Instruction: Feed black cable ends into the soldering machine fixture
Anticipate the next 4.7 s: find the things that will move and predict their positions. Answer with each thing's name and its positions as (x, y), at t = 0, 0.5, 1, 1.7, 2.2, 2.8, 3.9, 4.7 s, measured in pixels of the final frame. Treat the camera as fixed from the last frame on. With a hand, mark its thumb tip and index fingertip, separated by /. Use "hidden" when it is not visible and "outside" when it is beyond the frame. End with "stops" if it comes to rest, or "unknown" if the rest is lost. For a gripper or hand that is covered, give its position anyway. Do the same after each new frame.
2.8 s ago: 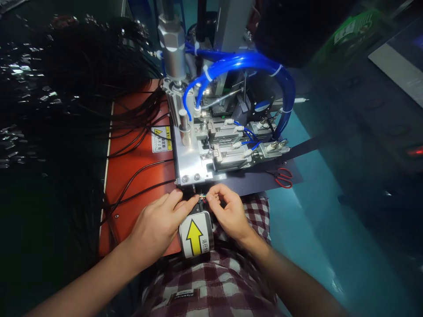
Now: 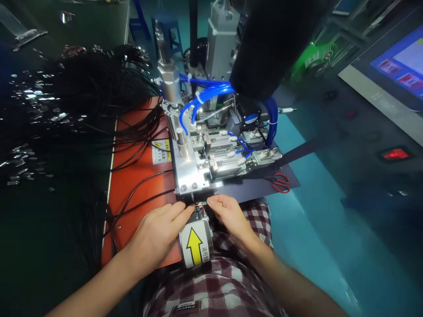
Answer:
black cable with stripped end: (197, 206) (197, 206) (197, 206) (199, 205) (192, 208) (174, 215) (153, 199) (153, 199)
black cable with stripped end: hidden hidden hidden hidden hidden hidden (136, 258) (192, 244)
left hand: (184, 216)/(194, 208) (183, 216)/(194, 209) (182, 218)/(193, 208) (184, 222)/(198, 207) (177, 229)/(187, 210) (159, 246)/(159, 217) (93, 251)/(120, 240) (187, 248)/(198, 222)
right hand: (206, 199)/(207, 207) (207, 205)/(207, 211) (203, 198)/(206, 207) (206, 195)/(206, 208) (203, 199)/(206, 207) (206, 198)/(205, 207) (242, 202)/(240, 210) (197, 244)/(198, 236)

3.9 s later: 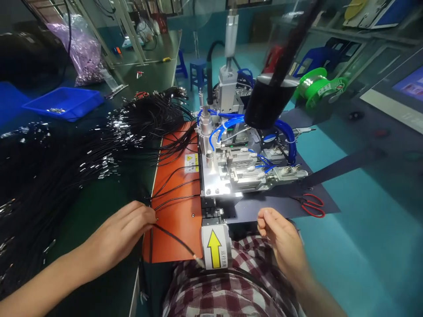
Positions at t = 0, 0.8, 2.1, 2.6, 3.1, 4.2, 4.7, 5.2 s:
black cable with stripped end: (173, 237) (215, 235) (218, 221) (224, 230) (227, 242) (216, 233) (218, 221) (217, 222)
left hand: (150, 223)/(164, 221) (211, 237)/(220, 218) (220, 223)/(224, 220) (224, 234)/(224, 237) (224, 243)/(228, 250) (227, 258)/(225, 260) (219, 220)/(217, 224) (217, 220)/(217, 222)
right hand: (261, 211)/(259, 219) (218, 236)/(219, 231) (230, 217)/(229, 224) (232, 226)/(232, 232) (238, 239)/(238, 245) (229, 241)/(233, 247) (223, 220)/(225, 228) (223, 218)/(222, 226)

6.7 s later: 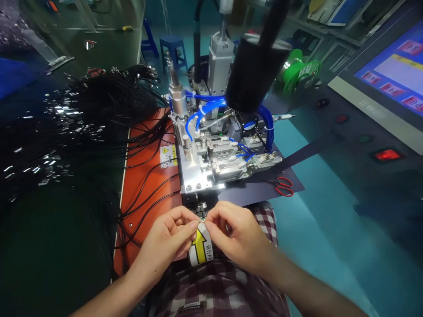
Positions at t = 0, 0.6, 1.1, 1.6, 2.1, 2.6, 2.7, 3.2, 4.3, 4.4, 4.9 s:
black cable with stripped end: (200, 221) (196, 220) (196, 218) (196, 219) (194, 218) (198, 228) (199, 232) (201, 227) (196, 222) (196, 223) (201, 223)
left hand: (202, 219)/(199, 227) (196, 216)/(195, 223) (196, 216)/(197, 220) (196, 214)/(195, 221) (194, 215)/(195, 218) (200, 226)/(200, 224) (202, 230)/(202, 228) (201, 224)/(199, 232) (197, 218)/(196, 226) (197, 218)/(196, 227) (204, 223)/(203, 227)
right hand: (209, 223)/(211, 230) (201, 226)/(202, 235) (199, 218)/(202, 227) (204, 223)/(201, 220) (198, 226)/(197, 231) (202, 222)/(206, 226) (204, 226)/(209, 229) (204, 221)/(206, 224) (200, 221)/(201, 222) (201, 219)/(201, 224) (203, 218)/(209, 227)

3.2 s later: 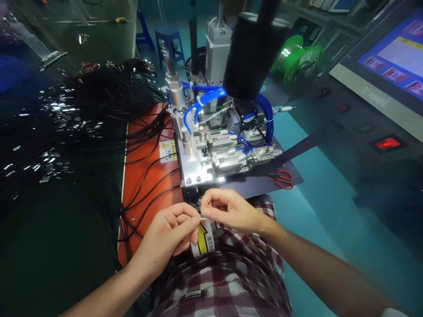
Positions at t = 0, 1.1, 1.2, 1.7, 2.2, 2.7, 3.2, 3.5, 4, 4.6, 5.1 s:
black cable with stripped end: (201, 219) (196, 214) (197, 215) (202, 216) (201, 199) (204, 198) stops
left hand: (202, 216)/(200, 224) (197, 210)/(196, 219) (198, 210)/(196, 219) (204, 215)/(204, 219) (193, 203)/(200, 202) (192, 207)/(204, 199) stops
right hand: (204, 213)/(207, 216) (200, 213)/(201, 215) (201, 211)/(201, 216) (204, 210)/(209, 219) (208, 193)/(212, 201) (209, 194)/(212, 201) (210, 195)/(212, 201) (210, 195)/(213, 202) (210, 195)/(213, 202) (211, 195)/(212, 201) (214, 193)/(215, 199)

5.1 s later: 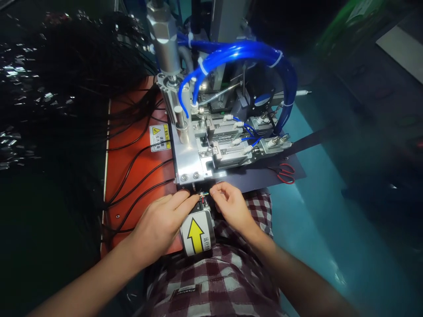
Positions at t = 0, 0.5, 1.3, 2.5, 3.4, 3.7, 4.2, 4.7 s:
left hand: (188, 207)/(201, 199) (188, 207)/(200, 198) (187, 206)/(198, 197) (187, 205)/(198, 197) (186, 204)/(197, 196) (188, 204)/(198, 196) (185, 204)/(197, 196) (179, 211)/(195, 195)

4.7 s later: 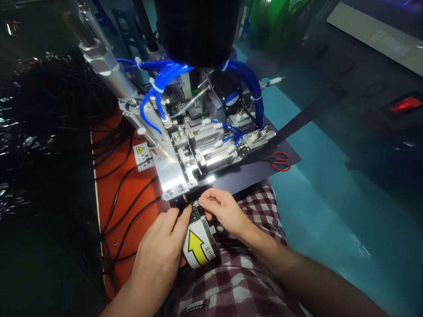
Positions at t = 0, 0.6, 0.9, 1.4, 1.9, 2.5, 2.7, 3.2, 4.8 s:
black cable with stripped end: (193, 206) (192, 208) (192, 207) (193, 208) (194, 207) (193, 207) (187, 210) (170, 225) (125, 230)
left hand: (175, 227)/(189, 207) (175, 228)/(188, 209) (177, 227)/(189, 209) (179, 227)/(190, 209) (179, 226)/(191, 209) (180, 226)/(193, 207) (171, 236)/(185, 212) (164, 255)/(155, 231) (97, 301)/(115, 280)
right hand: (198, 198)/(202, 205) (198, 198)/(203, 206) (197, 197)/(202, 207) (196, 198)/(200, 205) (195, 198)/(200, 205) (195, 197)/(199, 207) (195, 199)/(199, 207) (194, 201)/(198, 208) (238, 206)/(236, 210)

